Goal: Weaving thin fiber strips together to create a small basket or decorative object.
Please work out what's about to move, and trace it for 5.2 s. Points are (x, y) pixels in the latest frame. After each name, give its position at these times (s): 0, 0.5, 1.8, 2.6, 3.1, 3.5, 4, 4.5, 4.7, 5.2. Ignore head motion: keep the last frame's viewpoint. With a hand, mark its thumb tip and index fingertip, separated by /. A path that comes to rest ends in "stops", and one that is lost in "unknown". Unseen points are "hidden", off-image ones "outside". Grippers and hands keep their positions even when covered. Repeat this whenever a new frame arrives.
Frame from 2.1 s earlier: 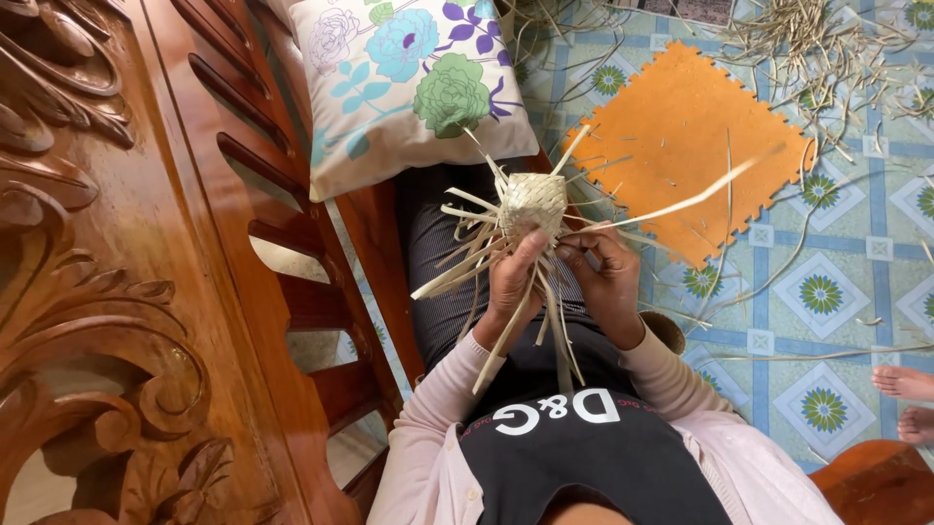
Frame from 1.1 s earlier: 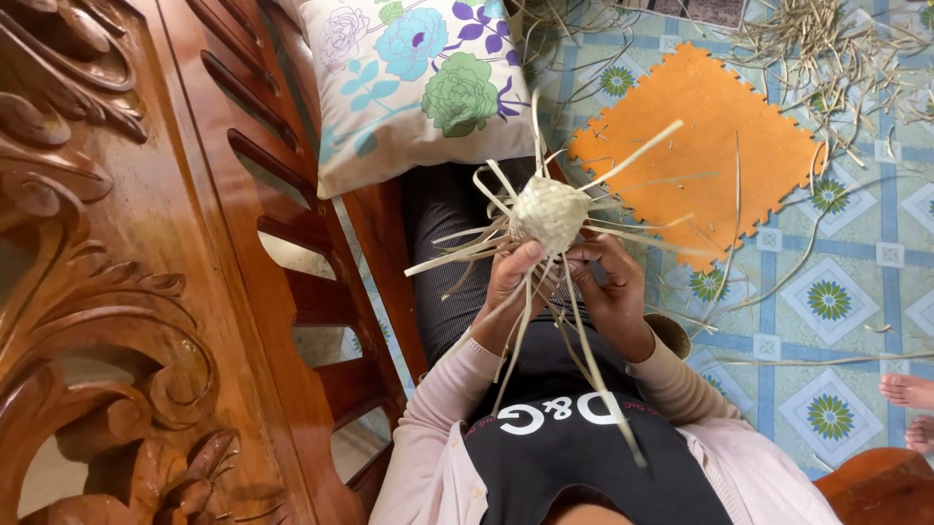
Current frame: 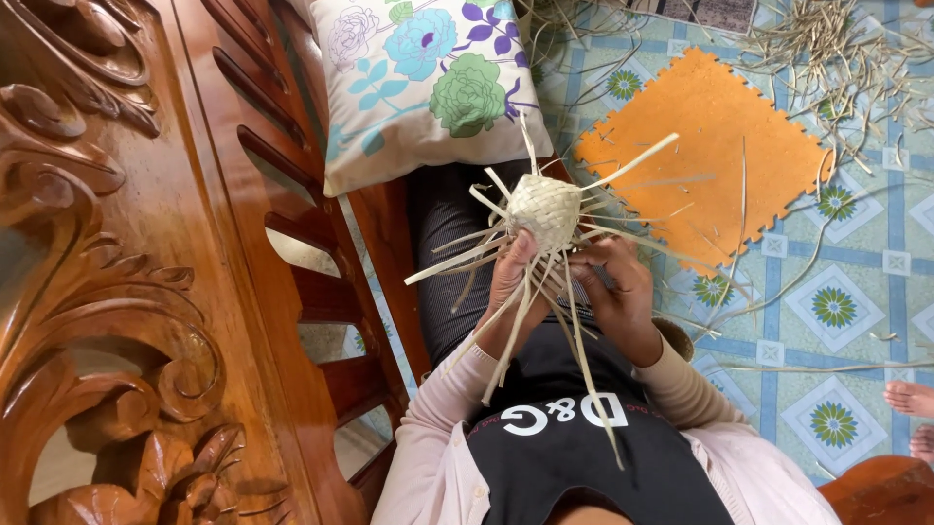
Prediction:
small woven fiber basket with loose strips: (543, 213) (557, 216) (572, 209) (559, 215) (542, 200) (529, 198) (513, 200) (539, 204) (545, 200) (568, 178)
left hand: (529, 227)/(555, 209) (553, 246)/(557, 230) (573, 243)/(558, 222) (571, 246)/(571, 230) (521, 232)/(538, 208) (507, 230)/(529, 211) (490, 222)/(515, 205) (508, 222)/(537, 205) (515, 219)/(545, 202) (518, 235)/(530, 206)
right hand: (573, 260)/(569, 258) (573, 253)/(580, 249) (558, 251)/(566, 255) (549, 262)/(553, 265) (619, 448)/(647, 457) (635, 521)/outside (933, 519)/(813, 513) (594, 221)/(591, 218) stops

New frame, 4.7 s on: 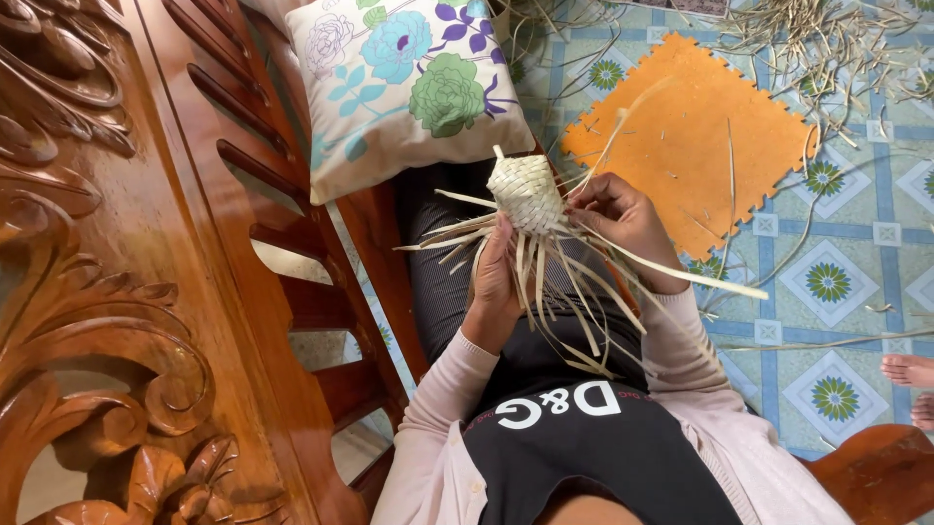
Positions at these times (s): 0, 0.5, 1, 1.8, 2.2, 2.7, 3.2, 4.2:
small woven fiber basket with loose strips: (527, 195) (549, 173) (534, 178) (535, 188) (527, 198) (534, 198) (525, 206) (526, 194)
left hand: (499, 216)/(528, 198) (503, 233)/(513, 203) (546, 235)/(544, 227) (554, 253)/(544, 230) (557, 235)/(544, 202) (534, 226)/(543, 206) (518, 223)/(531, 208) (518, 249)/(538, 225)
right hand: (570, 213)/(572, 201) (574, 210)/(575, 206) (553, 215)/(551, 203) (564, 223)/(565, 228) (558, 235)/(555, 240) (549, 246)/(552, 241) (536, 249)/(536, 246) (542, 239)/(540, 236)

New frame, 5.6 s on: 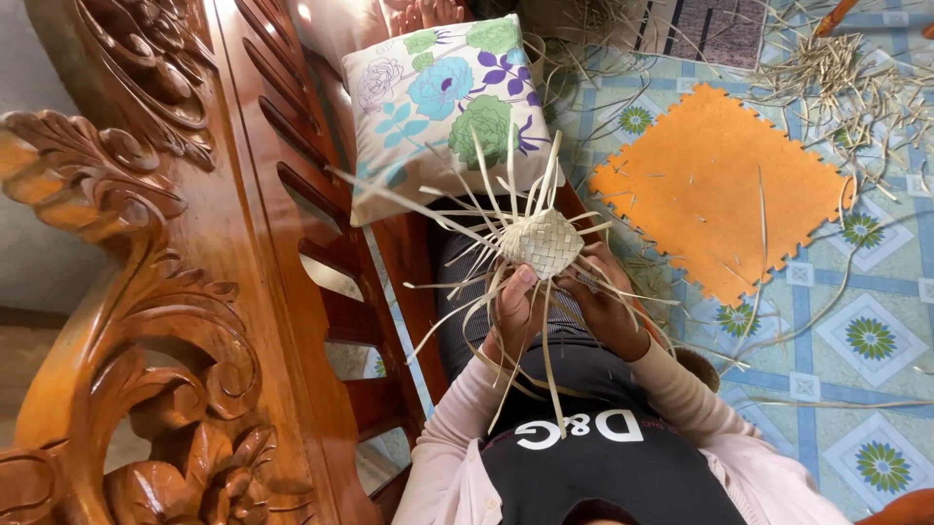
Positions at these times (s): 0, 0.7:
left hand: (544, 276)/(536, 246) (502, 258)/(530, 240)
right hand: (555, 271)/(565, 277) (552, 293)/(558, 280)

